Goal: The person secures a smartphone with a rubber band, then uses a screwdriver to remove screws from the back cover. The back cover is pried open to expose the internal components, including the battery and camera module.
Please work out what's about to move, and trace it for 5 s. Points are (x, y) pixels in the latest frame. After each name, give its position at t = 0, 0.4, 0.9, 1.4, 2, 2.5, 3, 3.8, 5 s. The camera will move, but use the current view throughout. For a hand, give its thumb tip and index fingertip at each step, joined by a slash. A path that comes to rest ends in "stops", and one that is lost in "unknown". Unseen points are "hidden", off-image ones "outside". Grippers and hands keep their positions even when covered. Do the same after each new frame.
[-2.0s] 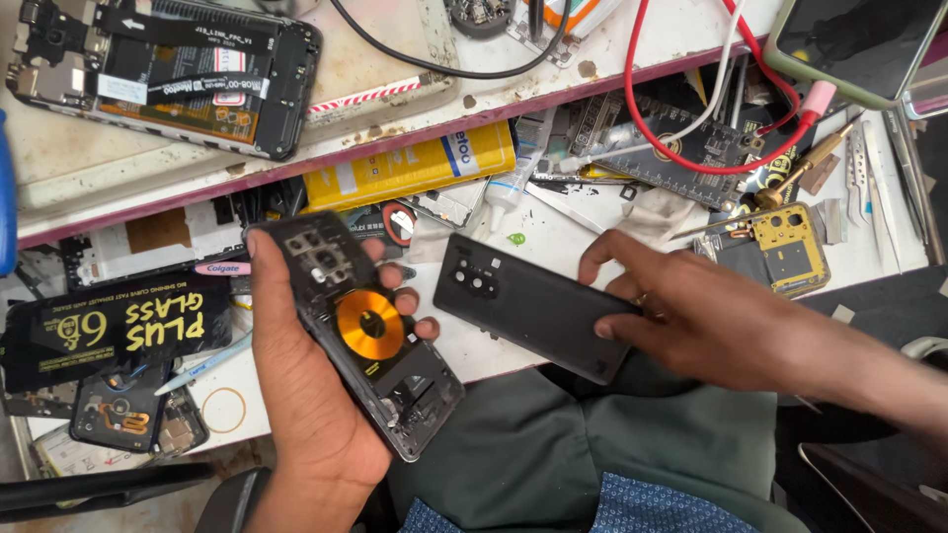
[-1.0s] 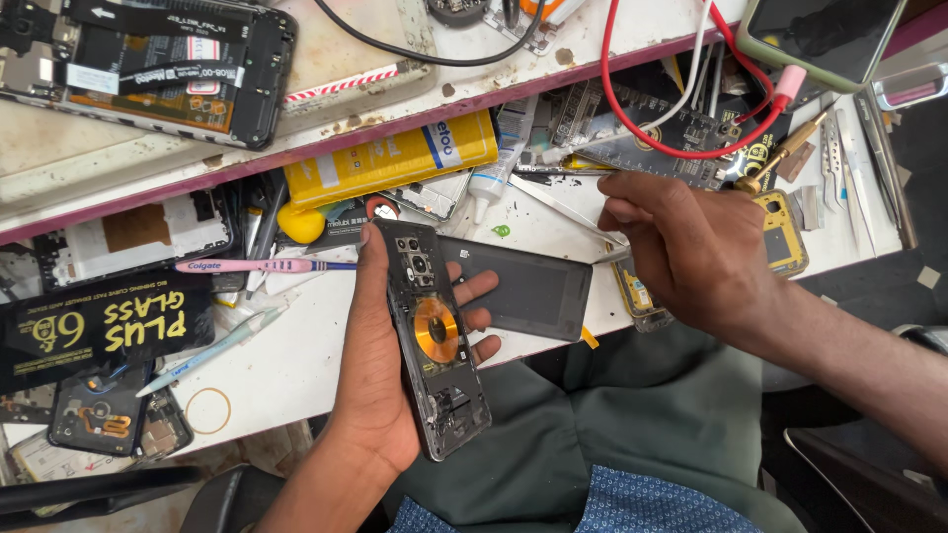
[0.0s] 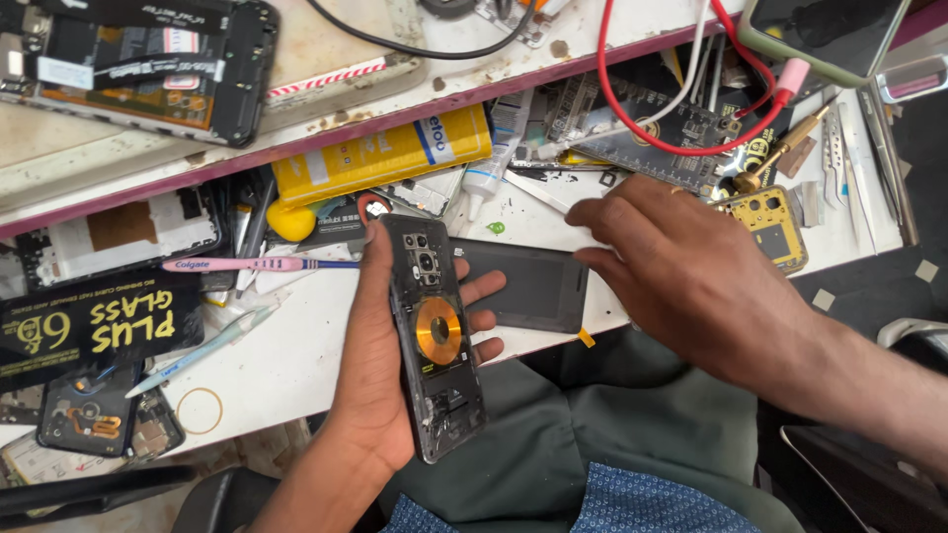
opened smartphone with copper coil: (434, 335) (453, 333) (461, 335) (470, 343) (487, 348) (492, 363) (474, 351) (463, 334) (476, 343)
silver screwdriver with red cap: hidden hidden (697, 250) (647, 311) (638, 324) (604, 271) (610, 278) (603, 266) (621, 257)
left hand: (364, 232)/(463, 266) (346, 231)/(498, 233) (340, 233)/(519, 249) (359, 237)/(527, 260) (384, 250)/(537, 261) (409, 284)/(516, 275) (389, 254)/(514, 249) (365, 235)/(514, 238) (384, 240)/(526, 247)
right hand: (589, 263)/(583, 219) (580, 264)/(607, 238) (654, 259)/(758, 216) (611, 330)/(709, 294) (587, 351)/(681, 306) (589, 278)/(631, 248) (595, 278)/(634, 257) (608, 316)/(620, 269) (618, 268)/(623, 222)

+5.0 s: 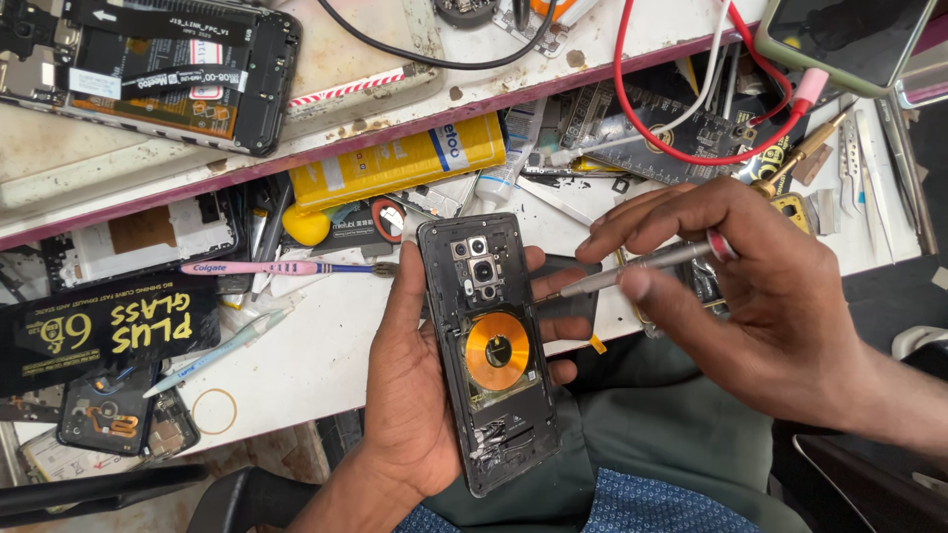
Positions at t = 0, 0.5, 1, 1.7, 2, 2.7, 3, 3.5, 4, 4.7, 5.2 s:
silver screwdriver with red cap: (634, 269) (632, 275) (628, 278) (630, 279) (628, 279) (630, 272) (629, 275) (656, 253) (608, 264) (628, 243) (656, 240)
left hand: (399, 250)/(539, 258) (391, 246)/(529, 254) (391, 245)/(532, 253) (391, 245)/(533, 255) (391, 245)/(536, 254) (393, 248)/(538, 256) (390, 247)/(537, 254) (388, 247)/(535, 254) (417, 257)/(542, 270) (420, 253)/(537, 271) (423, 250)/(565, 267)
right hand: (631, 280)/(637, 235) (637, 297)/(644, 254) (628, 305)/(635, 257) (627, 299)/(644, 255) (628, 306)/(646, 258) (626, 298)/(642, 249) (630, 295)/(645, 247) (655, 267)/(691, 223) (613, 279)/(616, 240) (631, 254)/(649, 221) (649, 245)/(680, 211)

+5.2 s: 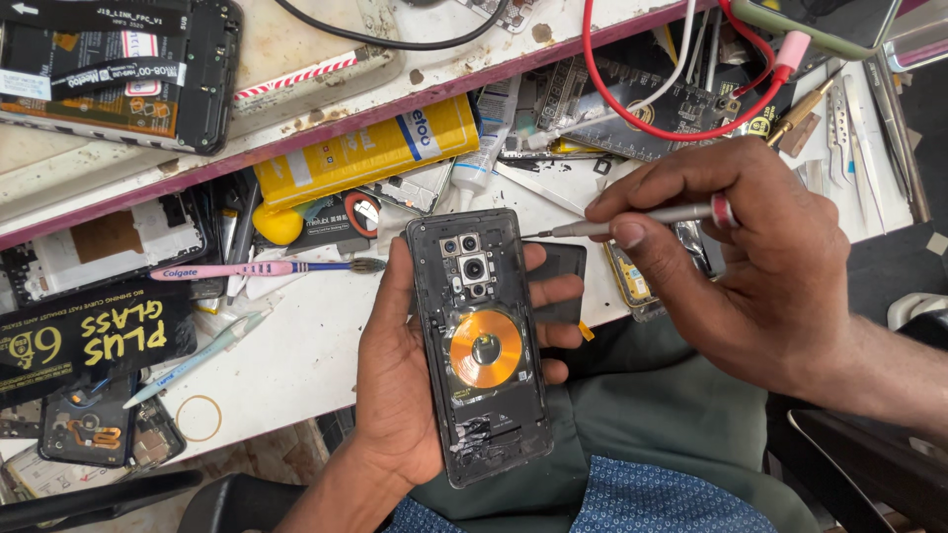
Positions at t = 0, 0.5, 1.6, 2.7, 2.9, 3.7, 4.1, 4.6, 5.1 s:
silver screwdriver with red cap: (630, 222) (635, 227) (631, 226) (635, 220) (630, 221) (633, 219) (596, 241) (593, 239) (628, 211)
left hand: (390, 243)/(540, 254) (402, 250)/(549, 263) (406, 245)/(542, 269) (391, 246)/(537, 268) (391, 247)/(535, 268) (386, 234)/(529, 254) (378, 234)/(516, 245) (393, 238)/(512, 252) (414, 239)/(546, 261)
right hand: (623, 227)/(653, 190) (609, 243)/(660, 202) (610, 245)/(640, 210) (634, 234)/(652, 185) (632, 240)/(640, 193) (625, 231)/(646, 190) (599, 258)/(606, 216) (600, 252)/(599, 213) (615, 225)/(641, 185)

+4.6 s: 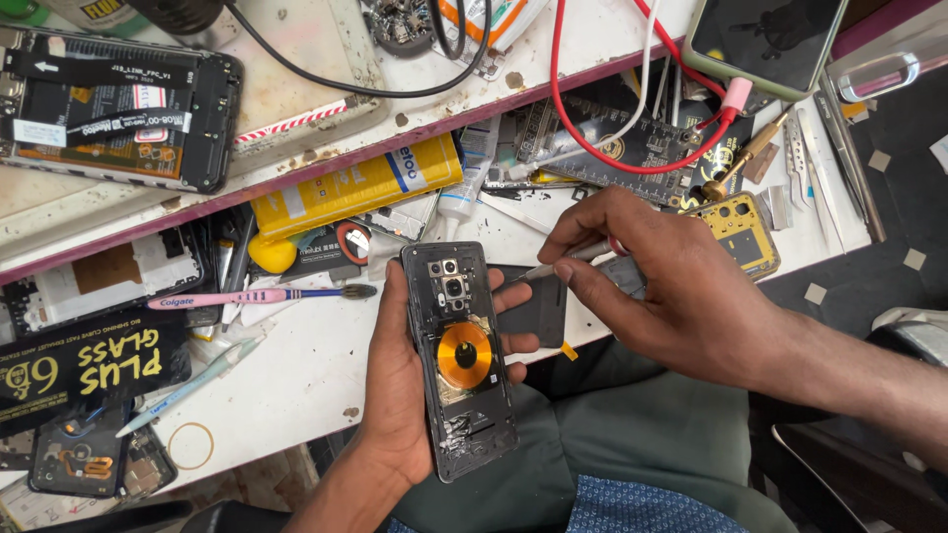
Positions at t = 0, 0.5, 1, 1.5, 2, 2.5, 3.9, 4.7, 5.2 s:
opened smartphone with copper coil: (461, 360) (473, 365) (484, 371) (488, 379) (501, 388) (496, 383) (499, 384) (493, 380) (471, 361)
silver screwdriver with red cap: (566, 262) (593, 236) (600, 239) (598, 243) (595, 248) (605, 248) (620, 243) (626, 244) (584, 262)
left hand: (383, 267)/(496, 276) (402, 267)/(526, 284) (416, 270)/(541, 291) (433, 273)/(542, 302) (447, 281)/(562, 312) (438, 272)/(561, 304) (441, 273)/(562, 307) (429, 271)/(552, 298) (386, 267)/(515, 269)
right hand: (572, 275)/(570, 239) (583, 250)/(604, 213) (580, 255)/(611, 219) (604, 294)/(612, 296) (587, 256)/(591, 223) (590, 267)/(622, 232) (618, 261)/(607, 219) (607, 254)/(629, 218) (575, 281)/(580, 241)

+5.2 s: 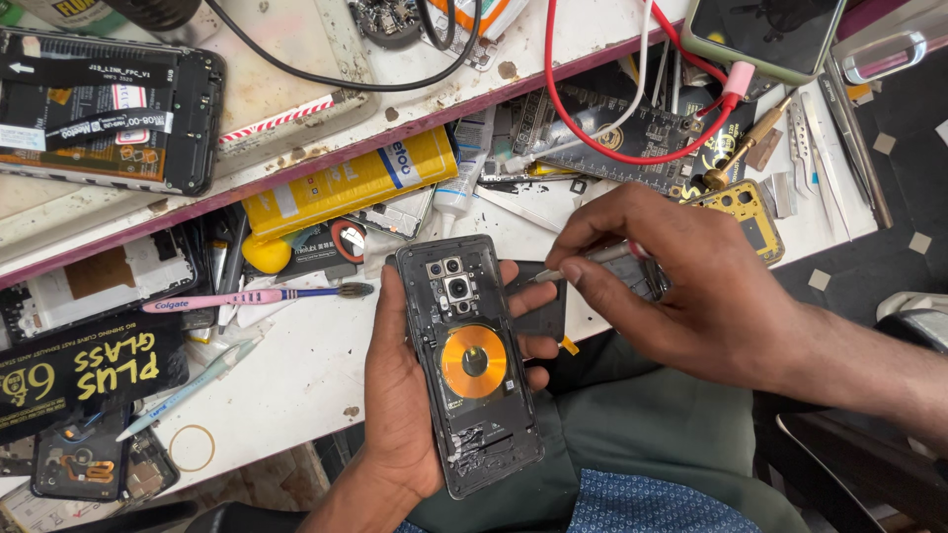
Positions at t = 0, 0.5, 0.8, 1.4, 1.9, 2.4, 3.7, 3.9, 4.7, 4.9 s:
opened smartphone with copper coil: (470, 364) (474, 362) (473, 363) (505, 384) (515, 397) (527, 414) (530, 415) (529, 414) (523, 407) (518, 399)
silver screwdriver with red cap: (582, 262) (572, 264) (581, 256) (607, 258) (600, 268) (589, 278) (600, 269) (601, 268) (609, 265) (610, 261)
left hand: (380, 271)/(513, 269) (390, 270)/(512, 277) (392, 272)/(510, 277) (444, 282)/(565, 301) (465, 294)/(571, 317) (484, 300)/(584, 345) (491, 300)/(596, 350) (490, 301)/(594, 350) (476, 297)/(585, 339) (450, 295)/(567, 323)
right hand: (574, 281)/(578, 241) (567, 281)/(565, 244) (576, 273)/(578, 233) (589, 277)/(602, 242) (579, 291)/(613, 244) (564, 317)/(571, 252) (625, 283)/(575, 244) (606, 283)/(570, 228) (593, 283)/(602, 222) (593, 277)/(598, 221)

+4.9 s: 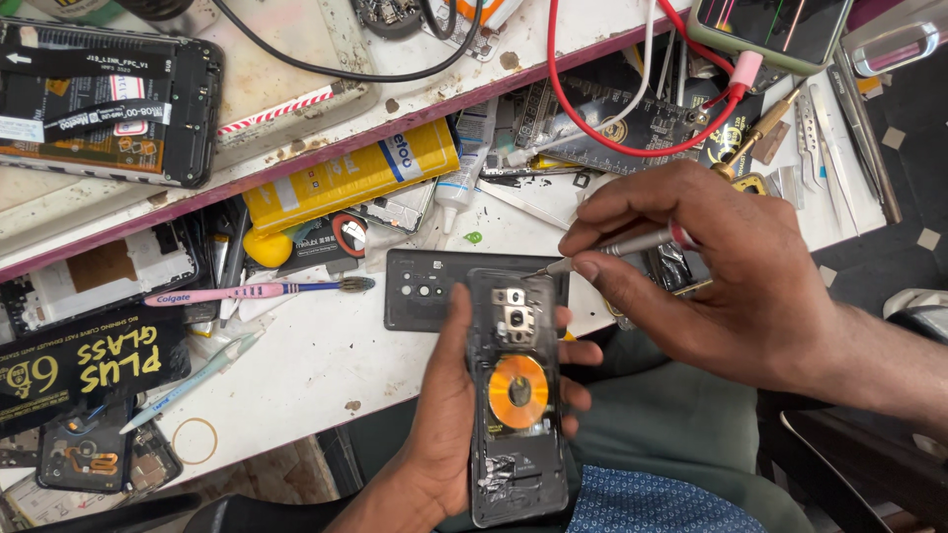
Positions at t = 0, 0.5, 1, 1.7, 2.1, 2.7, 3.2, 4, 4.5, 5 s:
opened smartphone with copper coil: (517, 394) (484, 375) (476, 365) (473, 365) (494, 374) (514, 392) (524, 406) (531, 425) (525, 415) (518, 408)
silver screwdriver with red cap: (612, 253) (576, 264) (569, 260) (573, 250) (583, 277) (580, 296) (603, 304) (598, 304) (603, 275) (589, 287)
left hand: (449, 288)/(568, 317) (392, 291)/(514, 284) (389, 283)/(509, 279) (387, 281)/(501, 275) (416, 283)/(533, 291) (445, 294)/(568, 329) (461, 302)/(570, 328) (481, 313)/(582, 356) (471, 300)/(581, 343) (467, 298)/(574, 337)
right hand: (594, 270)/(599, 212) (562, 287)/(550, 235) (560, 284)/(545, 235) (562, 271)/(552, 222) (574, 299)/(571, 257) (560, 322)/(565, 277) (569, 322)/(594, 286) (580, 330)/(594, 307) (573, 308)/(590, 266) (593, 316)/(598, 305)

